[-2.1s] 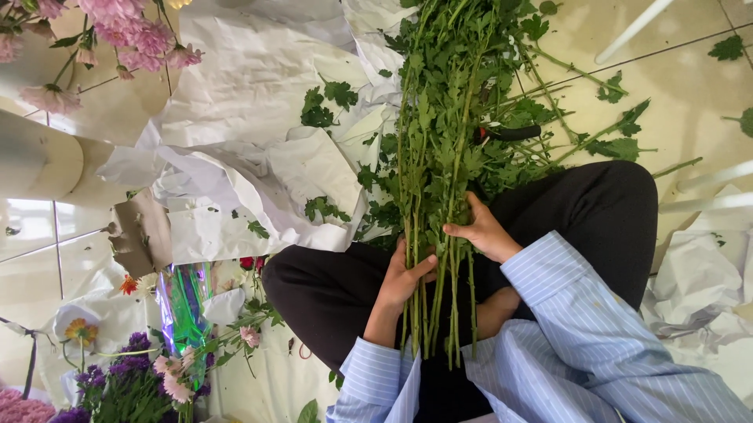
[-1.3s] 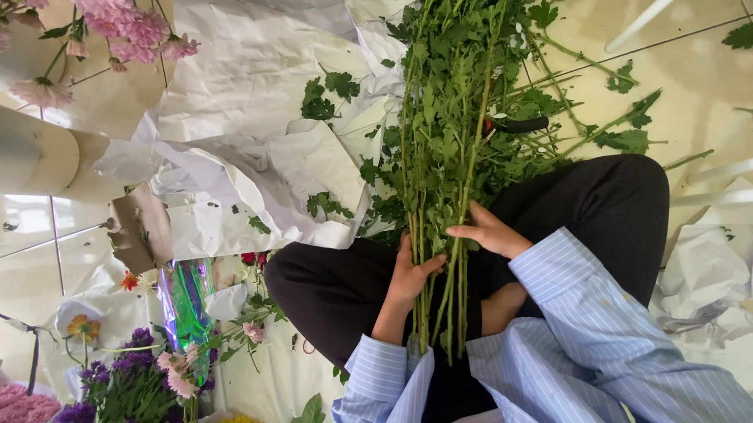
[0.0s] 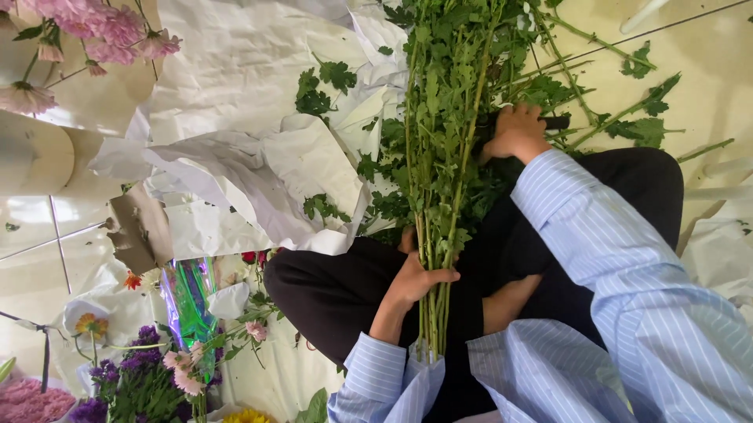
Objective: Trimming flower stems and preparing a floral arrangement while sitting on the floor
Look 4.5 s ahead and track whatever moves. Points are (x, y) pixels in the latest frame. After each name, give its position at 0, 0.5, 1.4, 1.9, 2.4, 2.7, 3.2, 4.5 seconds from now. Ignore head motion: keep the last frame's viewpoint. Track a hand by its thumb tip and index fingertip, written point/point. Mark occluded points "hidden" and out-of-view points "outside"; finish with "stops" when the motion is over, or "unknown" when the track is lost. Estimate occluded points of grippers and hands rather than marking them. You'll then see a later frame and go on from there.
bunch of leafy green flower stems: (445, 141) (407, 129) (474, 89) (495, 69) (435, 106) (421, 122) (423, 134) (430, 140)
black pruning shears with yellow blade: (518, 121) (518, 121) (518, 121) (518, 121) (518, 121) (518, 121) (510, 113) (526, 165)
left hand: (459, 271)/(456, 258) (394, 242)/(417, 227) (464, 280)/(451, 263) (465, 257)/(455, 247) (452, 285)/(454, 272) (428, 278)/(435, 273) (414, 299)/(384, 268) (448, 221)/(432, 194)
right hand: (486, 152)/(509, 112) (467, 77)/(457, 90) (489, 15)/outside outside outside/(463, 10) (511, 56)/(529, 29) (489, 155)/(527, 98) (567, 155)/(488, 179)

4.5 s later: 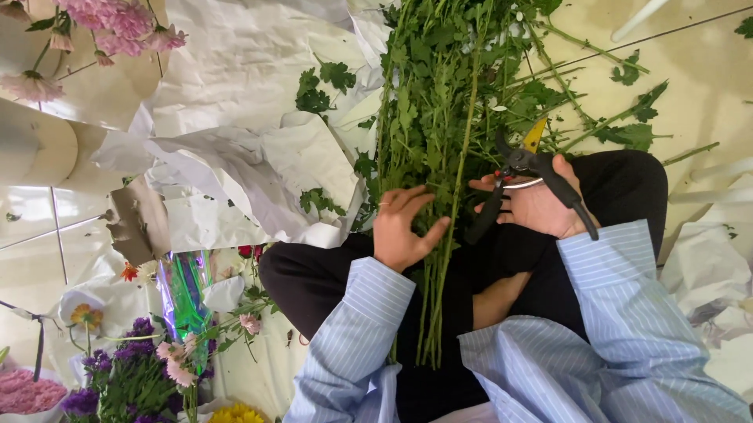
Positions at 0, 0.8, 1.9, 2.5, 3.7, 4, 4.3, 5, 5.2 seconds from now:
bunch of leafy green flower stems: (431, 141) (423, 133) (332, 101) (335, 120) (364, 161) (359, 165) (366, 164) (387, 109) (394, 104)
black pruning shears with yellow blade: (521, 165) (476, 180) (502, 182) (500, 182) (493, 174) stops
left hand: (445, 220)/(430, 194) (440, 231)/(426, 202) (307, 203)/(292, 161) (320, 204)/(304, 181) (340, 328)/(323, 281) (325, 346)/(295, 297) (274, 286)/(272, 256) (400, 159)/(345, 121) (403, 159)/(355, 123)
right hand: (563, 157)/(485, 180) (505, 177)/(452, 195) (536, 178)/(467, 197) (535, 179)/(466, 198) (519, 175)/(465, 190) (520, 176)/(465, 189) (523, 175)/(465, 188) (509, 174)/(462, 187) (506, 172)/(460, 187)

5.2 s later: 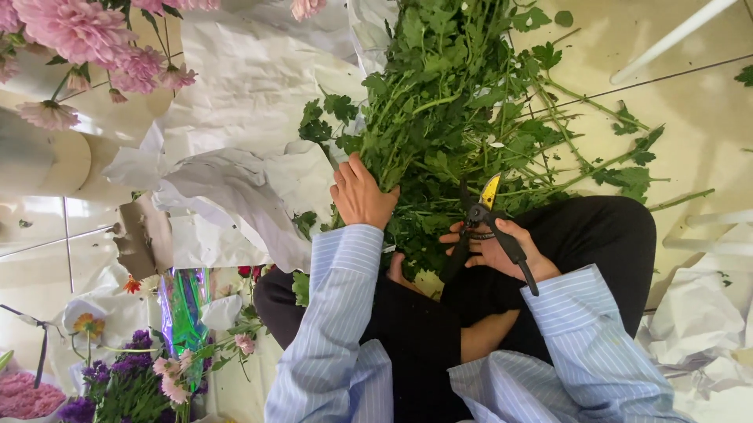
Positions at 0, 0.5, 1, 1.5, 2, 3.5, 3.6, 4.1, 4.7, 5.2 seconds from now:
bunch of leafy green flower stems: (392, 141) (381, 148) (363, 153) (381, 149) (382, 176) (370, 191) stops
black pruning shears with yellow blade: (481, 216) (439, 170) (321, 71) (439, 200) (467, 231) (469, 213) (471, 210) (468, 213) (363, 200) (349, 200)
single leafy green stem: hidden hidden hidden hidden hidden (320, 134) (324, 136) (326, 177) (287, 192) (258, 193)
left hand: (400, 193)/(354, 157) (403, 190)/(349, 161) (403, 187)/(350, 161) (405, 189)/(351, 162) (367, 150)/(348, 155) (331, 128)/(328, 140) (329, 122)/(329, 138) (343, 180)/(333, 165) (333, 187)/(324, 193) (322, 172)/(333, 178)
right hand: (496, 217)/(453, 226) (446, 188)/(411, 186) (315, 107)/(299, 105) (426, 201)/(425, 215) (469, 216)/(451, 238) (472, 210)/(448, 225) (473, 209)/(448, 224) (468, 222)/(438, 225) (359, 224)/(350, 229) (341, 212)/(339, 228)

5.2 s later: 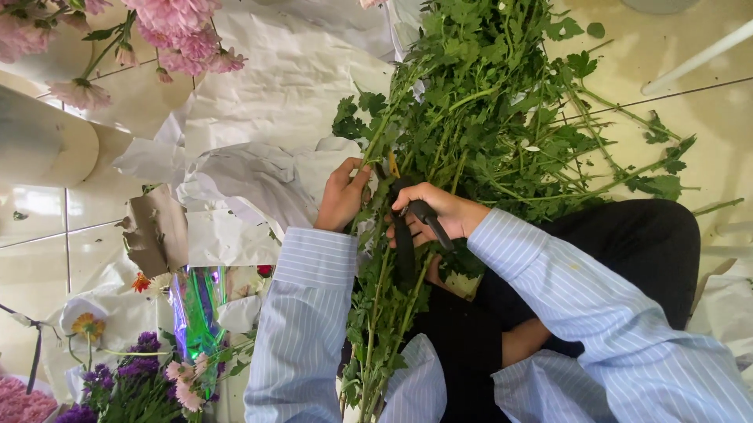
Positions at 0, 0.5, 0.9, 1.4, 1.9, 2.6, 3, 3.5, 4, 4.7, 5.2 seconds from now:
black pruning shears with yellow blade: (400, 194) (404, 195) (404, 197) (408, 194) (515, 195) (513, 228) (439, 226) (502, 243) (510, 237) (448, 215) (420, 215)
single leafy green stem: (360, 170) (357, 178) (363, 183) (373, 187) (327, 198) (257, 334) stops
single leafy green stem: hidden hidden hidden hidden hidden hidden hidden hidden hidden (363, 246) (353, 268)
left hand: (364, 166)/(373, 173) (370, 169)/(381, 191) (375, 169)/(384, 194) (372, 165)/(381, 191) (334, 163)/(320, 159) (412, 200)/(403, 200) (391, 193)/(385, 193) outside/(339, 359) (388, 379)/(354, 335) (381, 207)/(372, 209) (396, 221)/(378, 210)
right hand: (393, 206)/(387, 222) (392, 222)/(395, 223) (396, 226)/(397, 231) (398, 219)/(404, 219) (507, 226)/(489, 213) (510, 263)/(494, 249) (445, 262)/(419, 238) (526, 278)/(482, 262) (528, 279)/(482, 259) (445, 235)/(438, 243) (417, 244)/(416, 243)

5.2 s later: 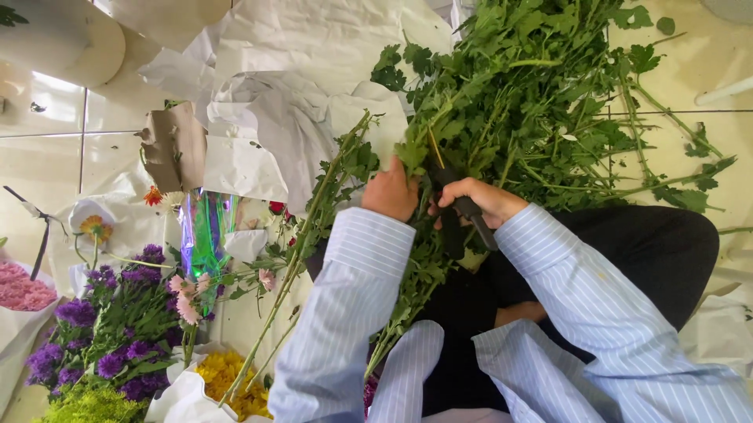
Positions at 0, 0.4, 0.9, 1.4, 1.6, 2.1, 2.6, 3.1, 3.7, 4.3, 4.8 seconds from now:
bunch of leafy green flower stems: (433, 223) (455, 187) (451, 213) (433, 234) (436, 241) (432, 241) (440, 238) stops
black pruning shears with yellow blade: (446, 179) (477, 210) (472, 209) (475, 206) (474, 203) (470, 244) (458, 239) (462, 244) (460, 236) (468, 225) (460, 205)
single leafy green stem: (376, 211) (343, 261) stops
single leafy green stem: hidden hidden hidden (412, 266) (415, 264) (394, 263) (395, 267) (410, 278) (409, 277) (392, 268) (403, 267)
left hand: (418, 181)/(401, 167) (450, 209)/(432, 187) (447, 223)/(413, 180) (350, 286)/(360, 265) (425, 277)/(397, 235) (406, 257)/(387, 226) (407, 256)/(390, 229) (431, 270)/(412, 243) (429, 265)/(410, 238) (406, 255)/(401, 216) (414, 265)/(409, 228)
right hand: (437, 206)/(435, 206) (478, 238)/(475, 226) (462, 234)/(475, 208) (463, 238)/(475, 221) (461, 235)/(473, 219) (466, 278)/(460, 268) (446, 266)/(449, 268) (438, 272)/(450, 256) (444, 269)/(459, 251) (477, 251)/(451, 255) (452, 229)/(445, 238)

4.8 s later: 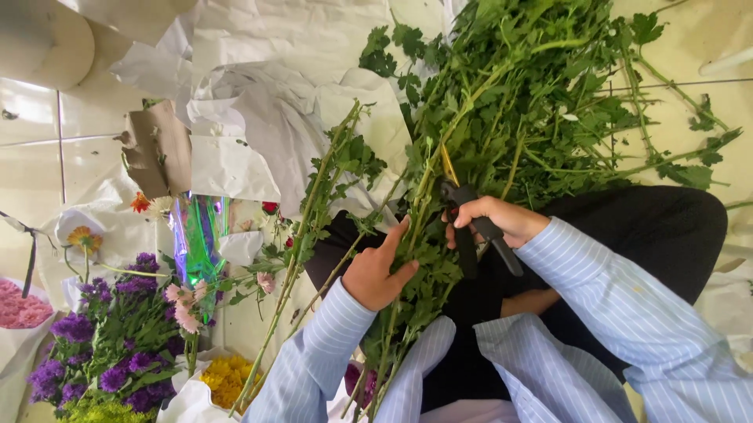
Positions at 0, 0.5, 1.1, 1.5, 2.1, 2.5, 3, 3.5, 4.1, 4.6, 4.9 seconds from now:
black pruning shears with yellow blade: (459, 196) (459, 197) (453, 207) (475, 221) (466, 218) (462, 215) (464, 205) (461, 206) (464, 204) (432, 163) (482, 171)
single leafy green stem: (404, 264) (402, 257) (397, 256) (422, 269) (408, 273) (404, 268) (407, 267) (405, 269) (385, 265) (314, 254) (304, 277)
left hand: (415, 262)/(408, 222) (432, 190)/(420, 147) (419, 182)/(421, 195) (443, 193)/(435, 206) (432, 191)/(433, 216) (428, 186)/(428, 213) (427, 186)/(431, 212) (427, 186)/(426, 214) (408, 178)/(414, 205) (373, 163)/(345, 153) (328, 141)/(305, 87)
right hand: (453, 222)/(445, 232) (464, 222)/(456, 218) (442, 236)/(444, 221) (473, 255)/(468, 239) (453, 248)/(453, 238) (449, 243)/(456, 223) (446, 235)/(458, 225) (450, 239)/(452, 235) (451, 232)/(456, 227) (417, 201)/(415, 186) (468, 197)/(458, 176)

